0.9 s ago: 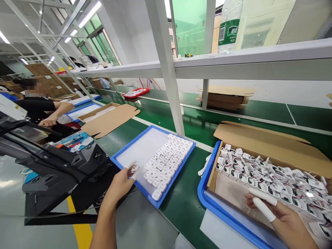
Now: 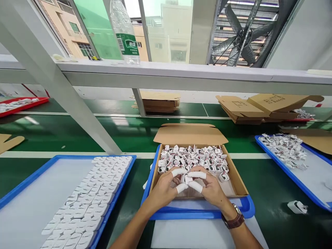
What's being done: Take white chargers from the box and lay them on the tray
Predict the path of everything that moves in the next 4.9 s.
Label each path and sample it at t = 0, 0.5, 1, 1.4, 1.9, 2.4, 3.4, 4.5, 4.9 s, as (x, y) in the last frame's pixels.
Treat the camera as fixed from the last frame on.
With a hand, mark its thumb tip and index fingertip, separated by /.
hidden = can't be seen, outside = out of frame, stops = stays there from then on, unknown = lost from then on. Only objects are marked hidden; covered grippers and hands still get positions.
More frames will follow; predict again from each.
left hand: (186, 184)/(188, 174) (186, 182)/(184, 177) (183, 180)/(180, 176) (183, 180)/(181, 176) (183, 179)/(181, 170) (183, 180)/(183, 172) (185, 184)/(185, 179) (185, 182)/(186, 177) (186, 186)/(186, 170)

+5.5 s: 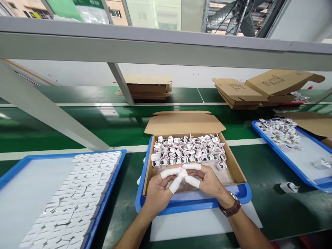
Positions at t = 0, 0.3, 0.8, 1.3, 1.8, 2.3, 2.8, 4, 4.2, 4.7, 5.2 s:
left hand: (180, 178)/(182, 171) (182, 180)/(183, 173) (182, 179)/(182, 172) (184, 181)/(185, 165) (181, 177)/(181, 166) (183, 178)/(185, 170) (181, 177)/(183, 172) (178, 172)/(180, 163) (175, 171)/(180, 165) (180, 175)/(177, 169) (177, 173)/(177, 165)

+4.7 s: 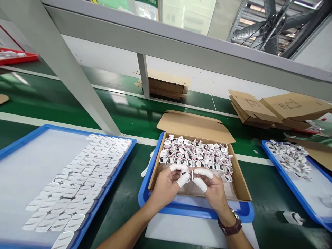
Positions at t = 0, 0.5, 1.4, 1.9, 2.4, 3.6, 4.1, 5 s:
left hand: (191, 177)/(188, 171) (188, 175)/(188, 167) (192, 178)/(190, 166) (190, 176)/(192, 167) (190, 181)/(197, 173) (189, 177)/(192, 169) (191, 180)/(196, 171) (191, 181)/(198, 174)

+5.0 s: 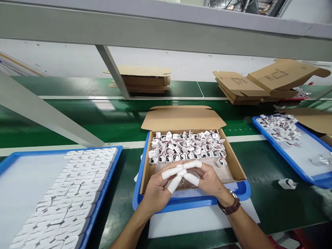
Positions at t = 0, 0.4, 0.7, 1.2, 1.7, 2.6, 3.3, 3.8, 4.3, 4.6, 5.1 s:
white charger: (182, 171) (181, 172) (181, 171) (180, 169) (181, 172) (181, 171) (176, 170) (177, 171) (177, 167) (175, 168) (176, 171)
left hand: (180, 177)/(186, 169) (181, 176)/(183, 165) (180, 176)/(179, 164) (178, 175)/(177, 161) (180, 175)/(181, 162) (179, 174)/(179, 164) (175, 170)/(180, 162) (177, 172)/(180, 162) (174, 172)/(178, 164) (176, 174)/(181, 168) (173, 172)/(175, 165)
right hand: (185, 177)/(183, 168) (184, 176)/(180, 166) (183, 176)/(180, 160) (185, 177)/(181, 161) (185, 177)/(180, 166) (184, 174)/(180, 165) (183, 177)/(176, 170) (186, 172)/(182, 166) (187, 172)/(185, 166) (186, 172)/(184, 166) (184, 179)/(180, 167)

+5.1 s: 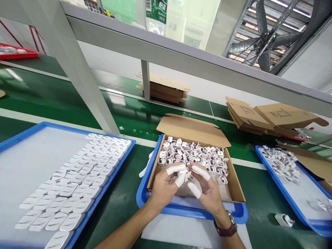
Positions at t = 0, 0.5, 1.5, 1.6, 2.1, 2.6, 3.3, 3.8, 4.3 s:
white charger: (186, 174) (186, 174) (188, 174) (187, 173) (190, 174) (190, 176) (191, 176) (186, 176) outside
left hand: (183, 175)/(186, 169) (184, 175)/(187, 170) (188, 178)/(189, 169) (188, 178)/(191, 171) (187, 179)/(192, 171) (188, 180)/(192, 172) (189, 185)/(191, 169) (190, 182)/(190, 168) (10, 190)/outside
right hand: (192, 184)/(192, 171) (193, 180)/(192, 174) (195, 183)/(193, 172) (193, 184)/(192, 173) (195, 181)/(192, 167) (194, 181)/(191, 170) (193, 178)/(191, 166) (197, 175)/(190, 167) (191, 185)/(186, 178)

